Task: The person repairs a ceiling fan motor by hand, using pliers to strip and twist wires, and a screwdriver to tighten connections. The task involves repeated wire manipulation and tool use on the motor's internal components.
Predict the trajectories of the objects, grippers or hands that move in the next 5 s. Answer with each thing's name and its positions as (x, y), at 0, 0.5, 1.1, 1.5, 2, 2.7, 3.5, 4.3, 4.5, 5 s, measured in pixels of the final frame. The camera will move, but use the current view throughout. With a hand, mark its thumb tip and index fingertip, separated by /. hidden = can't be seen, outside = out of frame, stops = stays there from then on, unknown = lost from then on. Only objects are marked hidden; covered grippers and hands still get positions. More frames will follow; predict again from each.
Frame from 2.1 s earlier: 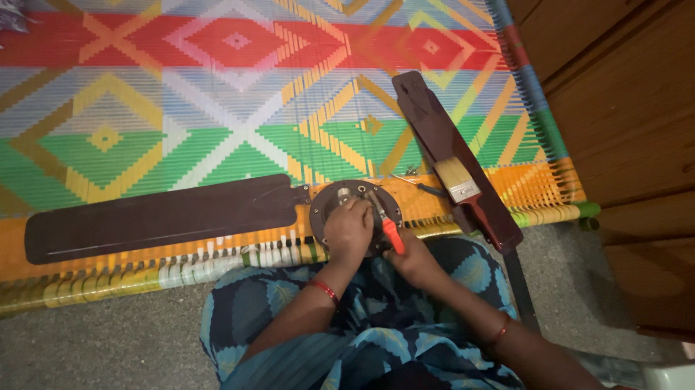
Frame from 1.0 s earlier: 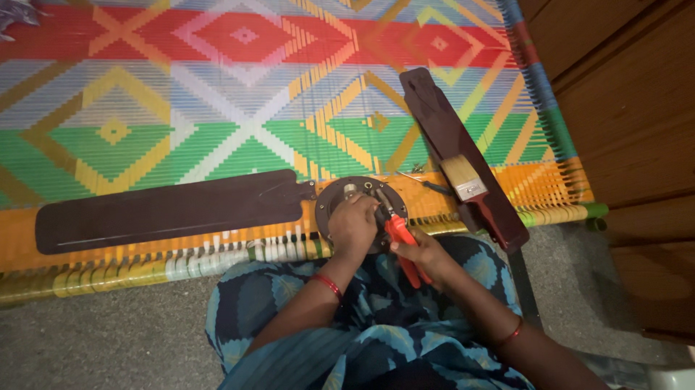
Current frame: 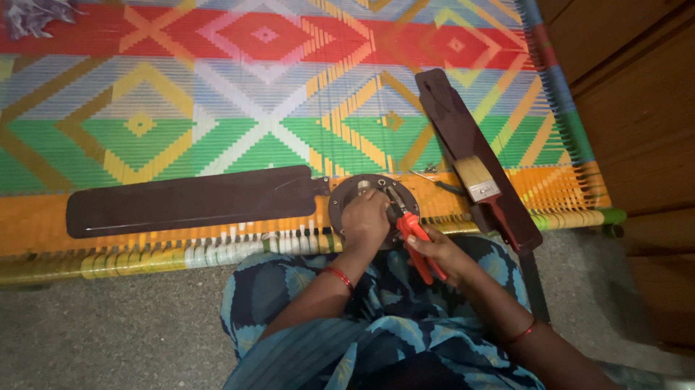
red-handled pliers: (409, 226) (408, 226) (408, 224) (407, 225) (405, 224) (407, 224) (409, 223) (451, 204) (445, 210) (438, 201)
right hand: (411, 239)/(404, 236) (409, 238)/(403, 238) (401, 246)/(402, 236) (406, 240)/(401, 237) (400, 248)/(403, 237) (410, 237)/(402, 231) (416, 234)/(406, 228) (452, 221)/(455, 205) (445, 230)/(448, 212) (439, 218)/(449, 208)

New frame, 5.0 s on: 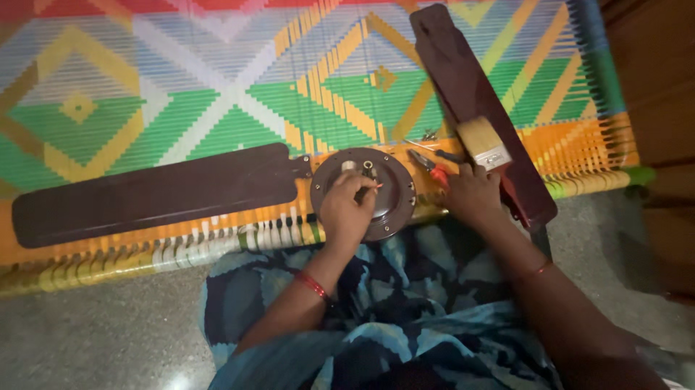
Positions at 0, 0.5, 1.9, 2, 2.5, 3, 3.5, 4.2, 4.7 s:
thin motor wires with capacitor: (376, 184) (372, 182) (369, 181) (370, 181) (361, 187) (353, 187) stops
left hand: (374, 188)/(373, 183) (371, 184)/(367, 181) (369, 182)/(368, 179) (369, 184)/(367, 180) (365, 190)/(360, 190) (358, 202)/(361, 205) (350, 200)/(353, 202) (353, 197)/(355, 197) (349, 198)/(348, 195)
right hand: (442, 191)/(454, 179) (383, 180)/(380, 183) (381, 182)/(378, 185) (381, 183)/(378, 184) (373, 190)/(376, 183) (366, 201)/(364, 193) (367, 196)/(365, 188) (364, 200)/(358, 190) (364, 198)/(355, 187)

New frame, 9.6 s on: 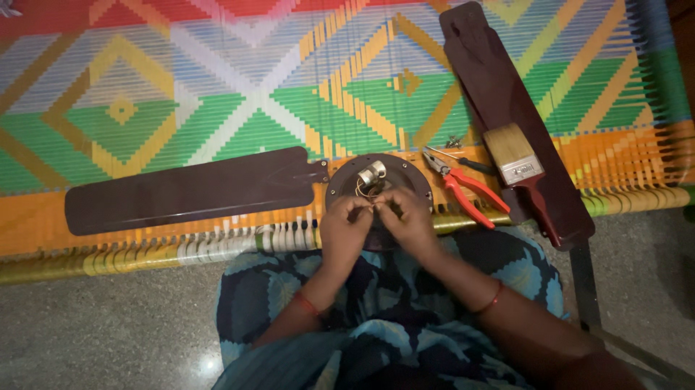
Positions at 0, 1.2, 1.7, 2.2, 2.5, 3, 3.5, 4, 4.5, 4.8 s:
left hand: (368, 209)/(366, 206) (374, 207)/(370, 205) (370, 213)/(372, 210) (371, 209)/(375, 208) (374, 211)/(371, 205) (372, 206)/(370, 203) (374, 212)/(371, 208) (366, 210)/(371, 203) (380, 203)/(377, 195) (381, 206)/(378, 198)
right hand: (380, 204)/(380, 199) (380, 205)/(382, 198) (385, 203)/(385, 199) (384, 207)/(382, 200) (383, 207)/(385, 199) (382, 203)/(384, 197) (396, 189)/(400, 184) (392, 210)/(398, 200) (383, 215)/(393, 204) (385, 213)/(391, 202)

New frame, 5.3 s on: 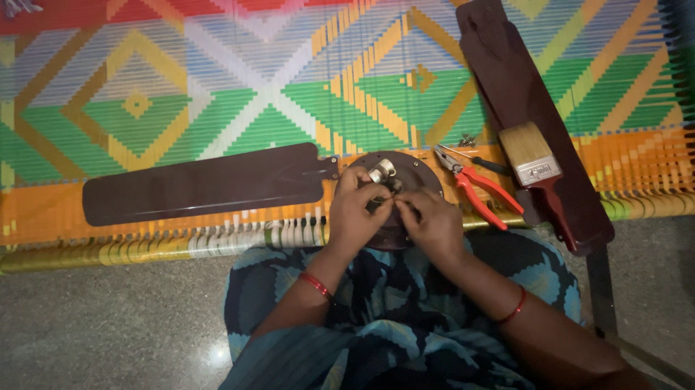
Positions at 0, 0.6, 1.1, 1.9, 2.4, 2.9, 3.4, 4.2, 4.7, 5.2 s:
right hand: (399, 202)/(401, 196) (401, 200)/(403, 194) (400, 198)/(401, 194) (391, 205)/(396, 198) (399, 196)/(400, 190) (400, 200)/(401, 190) (416, 190)/(415, 178) (406, 201)/(402, 192) (419, 188)/(416, 174) (406, 191)/(402, 185)

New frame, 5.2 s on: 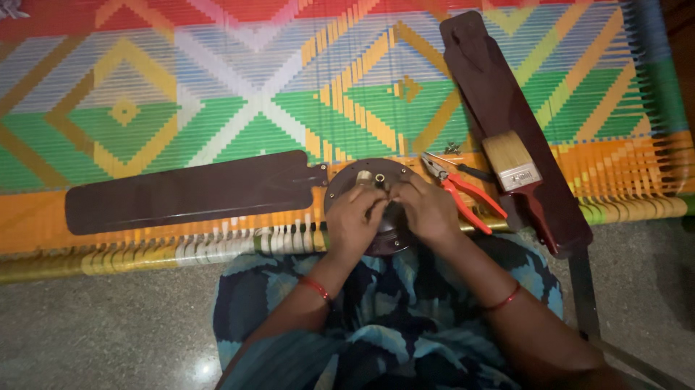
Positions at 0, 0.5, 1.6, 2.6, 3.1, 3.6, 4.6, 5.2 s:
red-handled pliers: (454, 182) (454, 182) (454, 182) (454, 182) (454, 182) (454, 182) (456, 182) (487, 187)
right hand: (398, 197)/(394, 192) (405, 191)/(405, 178) (397, 204)/(395, 202) (400, 196)/(397, 199) (399, 194)/(398, 194) (398, 198)/(394, 194) (457, 200)/(471, 189) (489, 206)/(496, 209)

